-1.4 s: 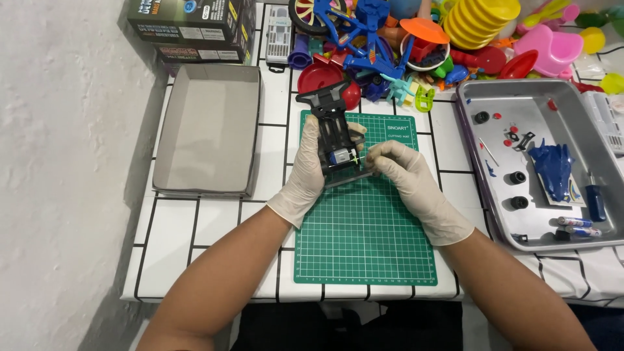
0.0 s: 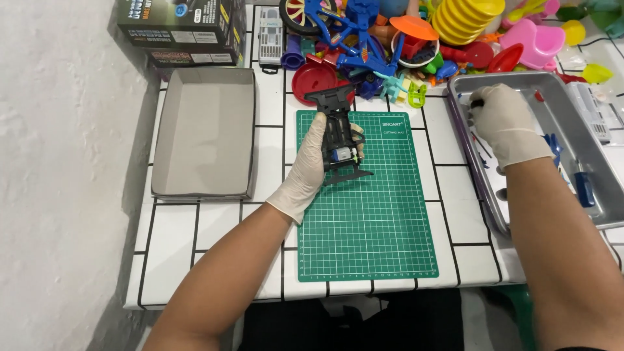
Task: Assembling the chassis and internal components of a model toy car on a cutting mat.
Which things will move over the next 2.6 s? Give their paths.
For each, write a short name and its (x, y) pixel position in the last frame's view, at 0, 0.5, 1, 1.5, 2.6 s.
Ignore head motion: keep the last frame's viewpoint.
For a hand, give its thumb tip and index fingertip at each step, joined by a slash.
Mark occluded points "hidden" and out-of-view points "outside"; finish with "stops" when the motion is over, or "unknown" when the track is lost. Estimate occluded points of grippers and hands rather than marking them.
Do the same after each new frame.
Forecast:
small black toy wheel: (476, 102) (368, 141) (367, 143) (367, 145) (364, 152)
left hand: (319, 112)/(362, 130) (321, 109)/(354, 121) (322, 107)/(354, 117) (326, 108)/(355, 118) (338, 114)/(361, 136)
right hand: (482, 107)/(469, 104) (369, 148)/(366, 127) (372, 144)/(361, 133) (371, 148)/(363, 135) (369, 159)/(368, 148)

